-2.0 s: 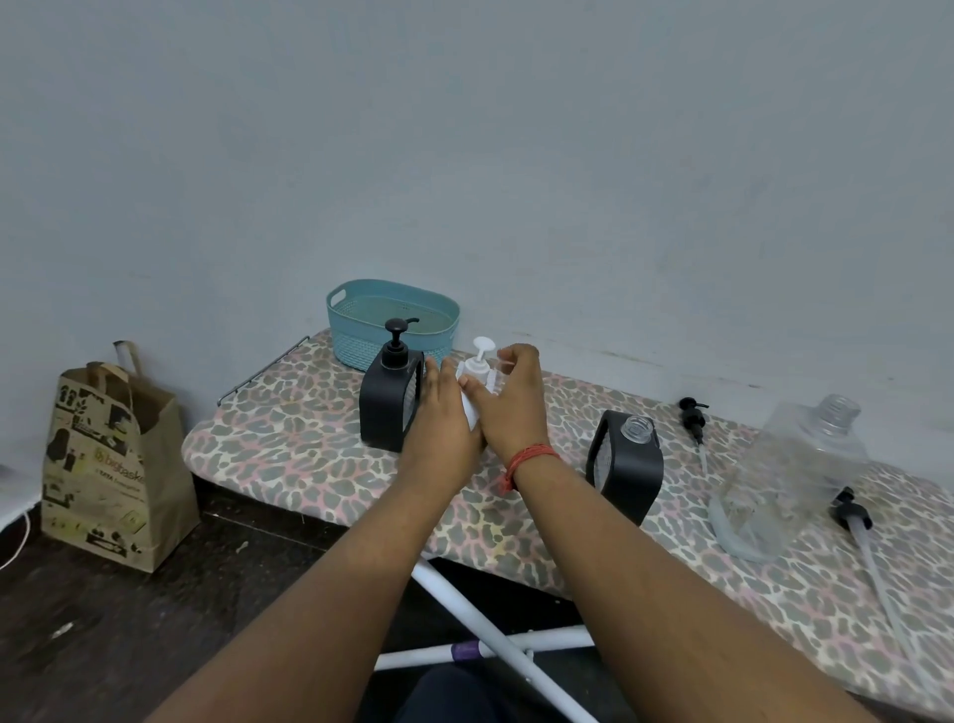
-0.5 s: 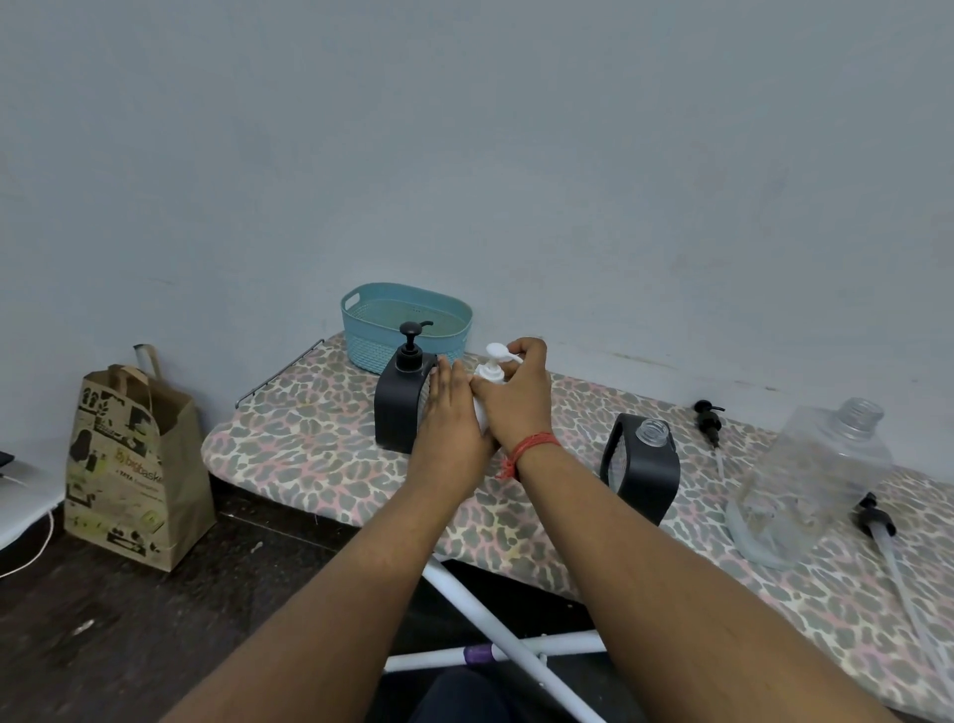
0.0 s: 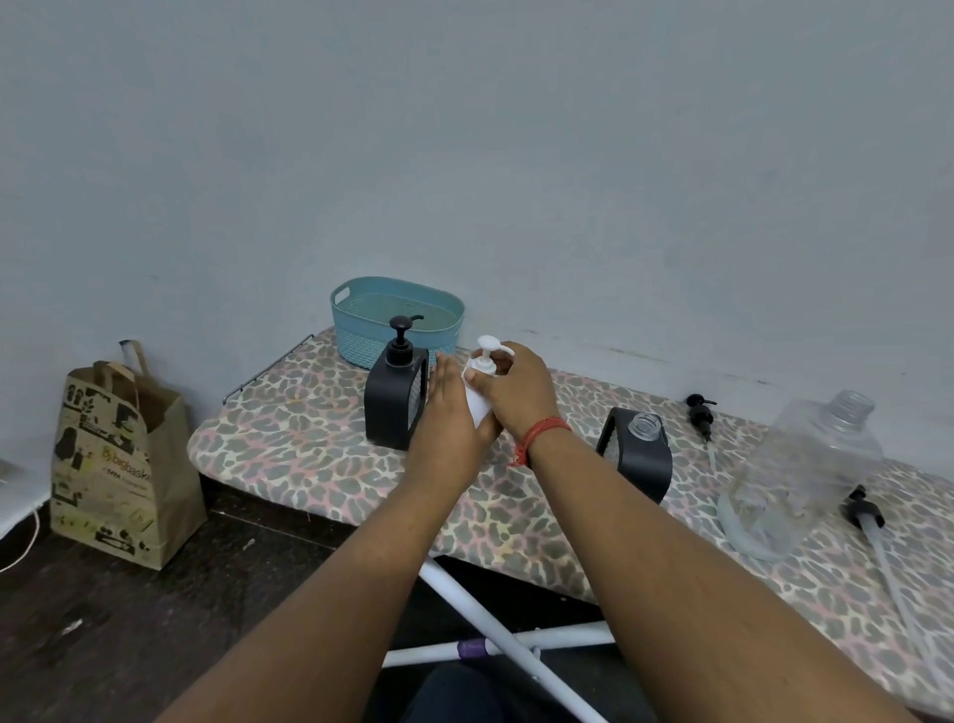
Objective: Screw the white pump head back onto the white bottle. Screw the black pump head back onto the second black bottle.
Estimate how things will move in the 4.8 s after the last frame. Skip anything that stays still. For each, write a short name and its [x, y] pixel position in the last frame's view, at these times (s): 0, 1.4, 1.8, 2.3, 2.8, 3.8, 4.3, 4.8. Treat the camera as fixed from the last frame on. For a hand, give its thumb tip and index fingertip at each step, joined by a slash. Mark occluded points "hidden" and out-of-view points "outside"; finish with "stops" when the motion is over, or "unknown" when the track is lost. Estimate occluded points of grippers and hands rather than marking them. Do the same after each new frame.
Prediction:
black dispenser bottle: [637, 453] [637, 453] [637, 453] [637, 453] [637, 453] [637, 453] [633, 475] [632, 476]
black pump head with short tube: [701, 414] [701, 414] [703, 408] [707, 399] [693, 370] [754, 323] [683, 365] [656, 406]
left hand: [495, 408]/[444, 352] [644, 378]/[588, 301] [699, 362]/[644, 317] [673, 321]/[661, 346] [652, 309]/[645, 337] [697, 414]/[624, 329] [677, 448]/[608, 372] [651, 453]/[622, 380]
right hand: [468, 373]/[477, 359] [656, 341]/[678, 323] [707, 370]/[720, 368] [680, 416]/[698, 403] [683, 391]/[676, 372] [733, 345]/[763, 316] [669, 385]/[690, 358] [638, 431]/[656, 410]

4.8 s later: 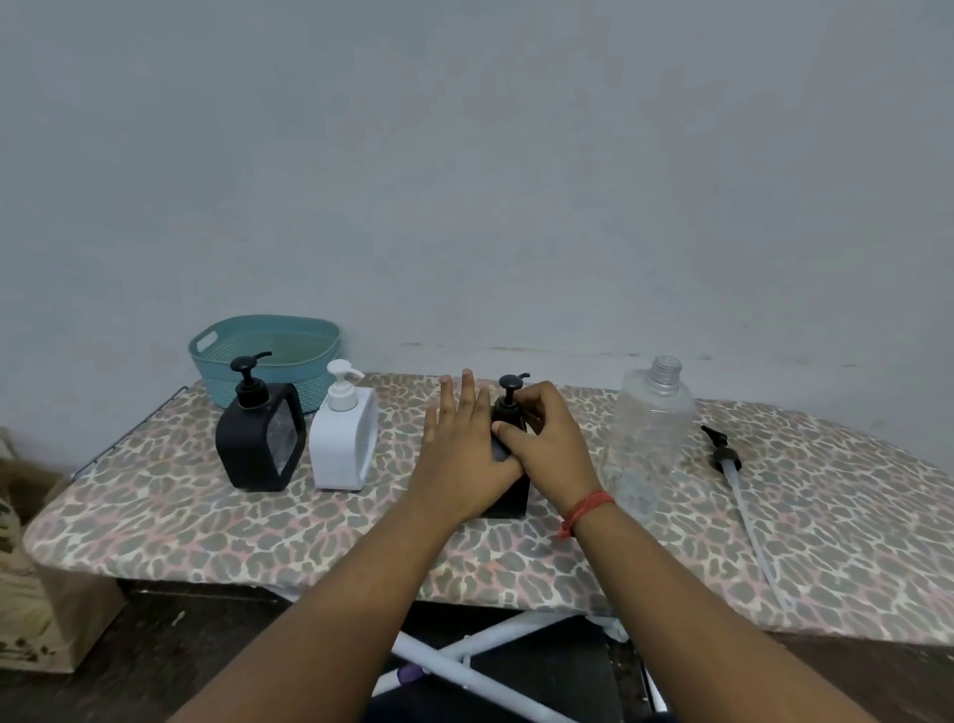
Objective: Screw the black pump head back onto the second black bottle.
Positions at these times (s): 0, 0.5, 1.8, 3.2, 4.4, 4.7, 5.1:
black dispenser bottle: [508, 470] [507, 468] [509, 467] [506, 469] [422, 431] [419, 437] [425, 428]
black pump head with short tube: [510, 400] [507, 402] [509, 405] [507, 403] [418, 385] stops
left hand: [514, 445]/[484, 380] [500, 443]/[479, 384] [500, 440]/[480, 388] [520, 448]/[487, 387] [411, 426]/[413, 407] [408, 422]/[379, 394] [341, 394]/[315, 347]
right hand: [497, 427]/[509, 404] [495, 428]/[514, 390] [493, 419]/[505, 403] [480, 414]/[501, 412] [415, 431]/[426, 405] [423, 430]/[456, 410] [395, 423]/[442, 389]

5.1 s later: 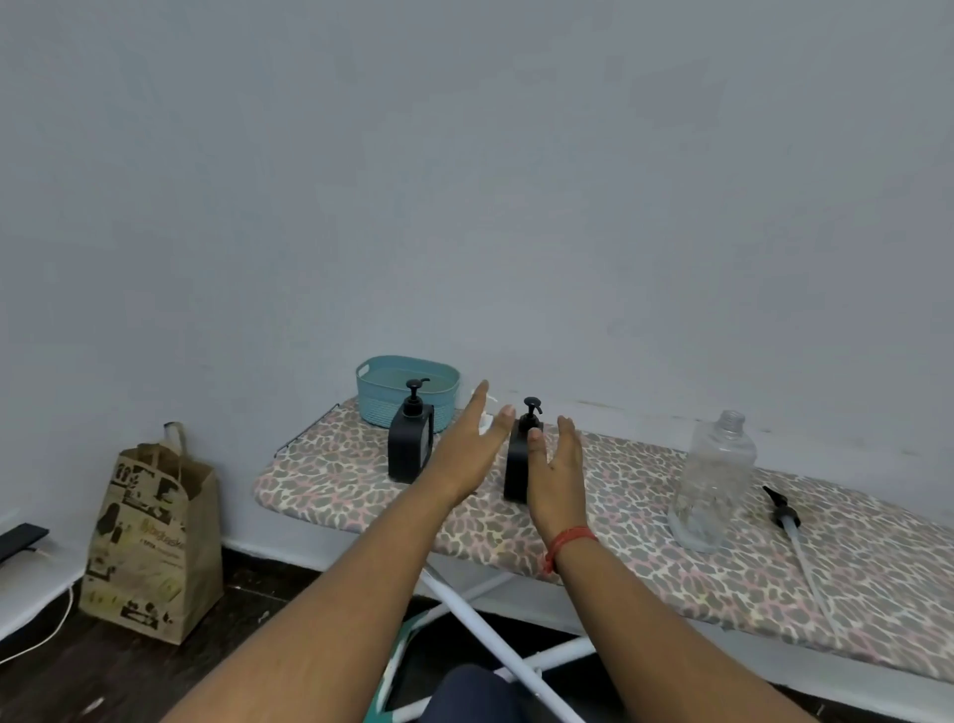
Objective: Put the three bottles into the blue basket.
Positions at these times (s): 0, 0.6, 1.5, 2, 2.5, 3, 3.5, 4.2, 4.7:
white pump head: [490, 401] [490, 401] [490, 401] [490, 401] [490, 401] [490, 401] [478, 405] [460, 345] [407, 322]
white bottle: [473, 441] [473, 441] [473, 441] [473, 441] [473, 441] [473, 441] [473, 450] [453, 383] [404, 360]
black dispenser bottle: [410, 443] [411, 437] [389, 332] [378, 362] [376, 366] [382, 356] stops
left hand: [511, 401]/[485, 374] [405, 417]/[379, 400] [378, 333]/[377, 316] [369, 366]/[378, 351] [371, 370]/[372, 369] [397, 396]/[384, 381] [465, 412]/[454, 398] [440, 386]/[461, 367] [398, 354]/[404, 340]
right hand: [535, 429]/[561, 414] [405, 450]/[406, 417] [380, 356]/[387, 326] [376, 375]/[387, 343] [380, 375]/[384, 348] [422, 427]/[424, 380] [469, 469]/[479, 428] [447, 390]/[466, 355] [399, 364]/[400, 342]

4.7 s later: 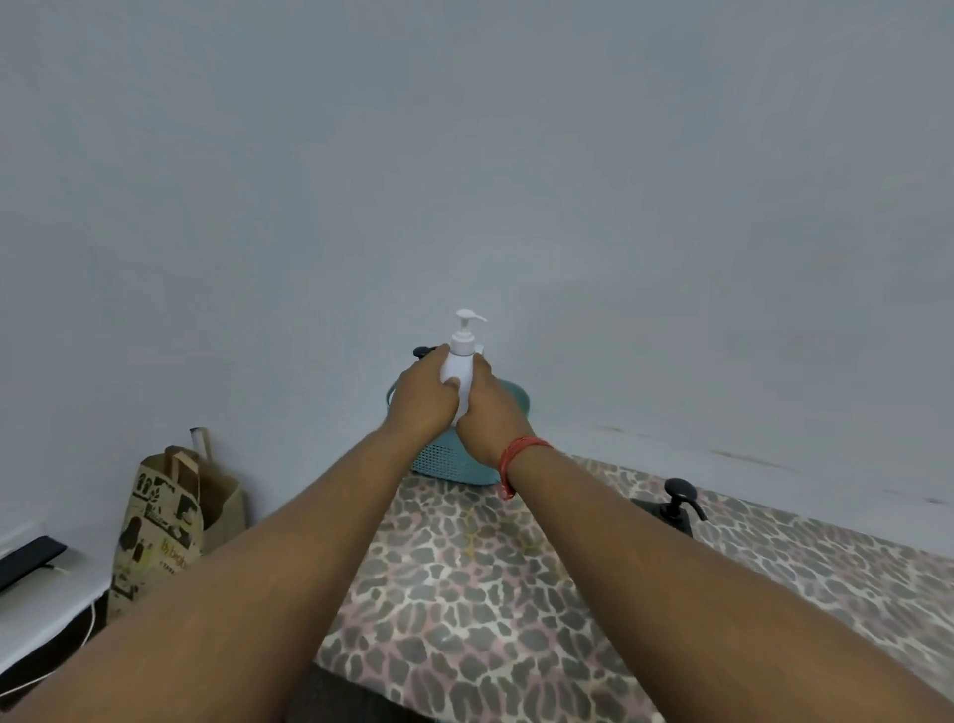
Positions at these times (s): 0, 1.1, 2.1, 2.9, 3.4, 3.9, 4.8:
white pump head: [465, 328] [462, 370] stops
white bottle: [459, 382] [455, 404] stops
black dispenser bottle: [663, 520] [663, 520] [648, 573] [550, 355] [498, 395] [495, 405] [496, 413]
black pump head with short tube: [677, 504] [677, 504] [675, 507] [573, 303] [504, 358] [495, 380] [500, 382]
left hand: [451, 379]/[460, 357] [464, 450]/[452, 406] [670, 567]/[616, 498] [540, 354]/[542, 305] [493, 399]/[490, 368] [484, 412]/[480, 393] [800, 602]/[735, 478]
right hand: [453, 396]/[454, 361] [493, 451]/[493, 381] [708, 593]/[735, 524] [552, 381]/[577, 312] [506, 412]/[501, 369] [497, 418]/[508, 392] [800, 665]/[835, 538]

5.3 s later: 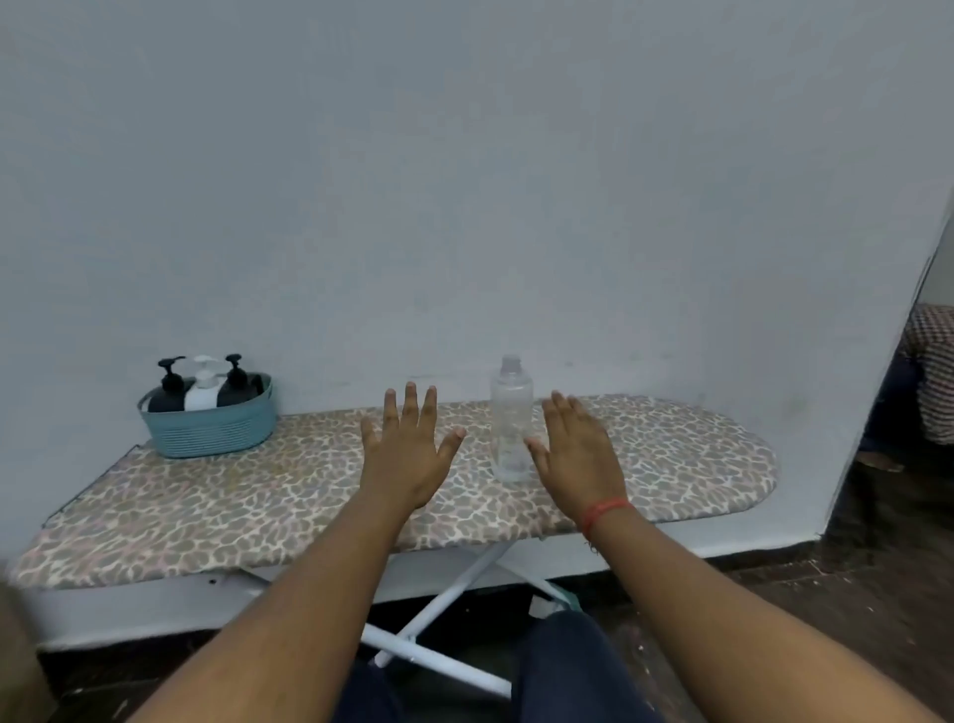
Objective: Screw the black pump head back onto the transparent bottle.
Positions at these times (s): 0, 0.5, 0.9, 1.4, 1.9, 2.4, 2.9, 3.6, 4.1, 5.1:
transparent bottle: [513, 422] [513, 422] [511, 415] [438, 420] [370, 431] [377, 429] [400, 426] [403, 434] stops
black pump head with long tube: [577, 421] [578, 418] [568, 421] [544, 354] [524, 306] [491, 278] [405, 320] [397, 356] stops
left hand: [458, 427]/[429, 386] [517, 407]/[473, 380] [528, 410]/[509, 386] [454, 415]/[431, 388] [390, 429]/[357, 400] [396, 429]/[361, 398] [418, 419]/[387, 391] [425, 403]/[397, 355] [422, 404]/[409, 356] [422, 407]/[405, 354]
right hand: [531, 438]/[549, 402] [572, 425]/[588, 414] [574, 427]/[577, 428] [536, 364]/[548, 369] [510, 313]/[520, 319] [478, 291]/[494, 292] [402, 339]/[412, 323] [395, 378]/[402, 359] [391, 379]/[396, 355] [387, 381]/[407, 361]

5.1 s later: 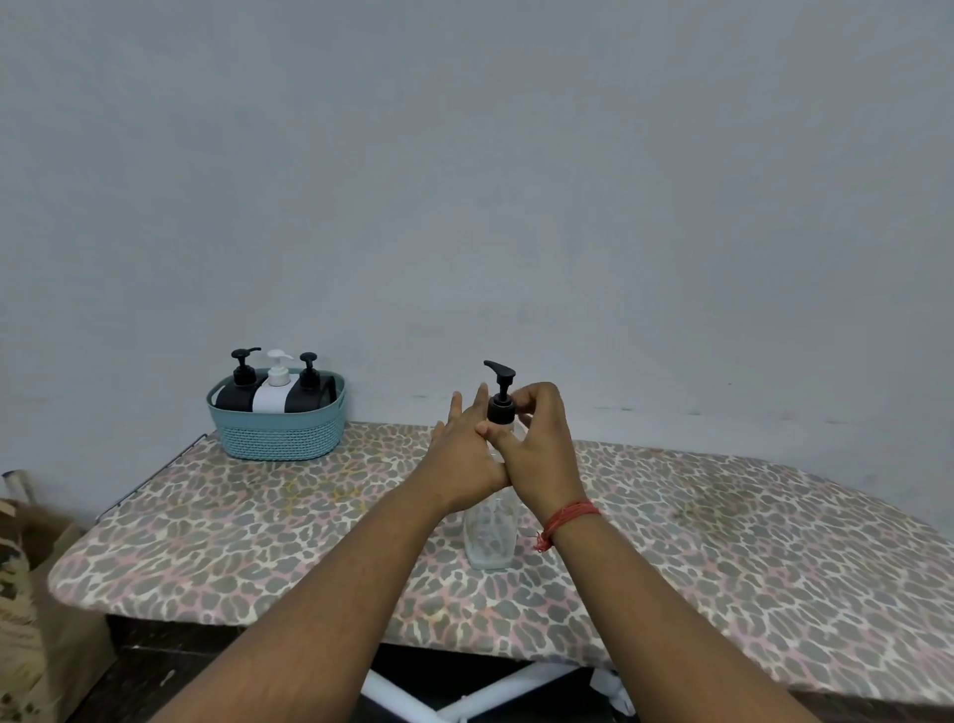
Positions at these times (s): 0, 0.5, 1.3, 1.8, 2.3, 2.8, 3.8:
transparent bottle: [492, 496] [493, 496] [493, 495] [493, 495] [490, 495] [491, 499] [465, 461]
black pump head with long tube: [501, 395] [503, 397] [502, 396] [504, 395] [501, 395] [503, 397] [471, 382]
left hand: [520, 463]/[505, 387] [521, 461]/[503, 391] [506, 457]/[486, 385] [529, 462]/[489, 385] [526, 464]/[494, 388] [519, 459]/[513, 406] [459, 494]/[444, 449]
right hand: [482, 425]/[511, 403] [483, 423]/[519, 376] [490, 424]/[524, 381] [481, 409]/[502, 392] [477, 411]/[489, 400] [479, 410]/[489, 399] [457, 527]/[461, 467]

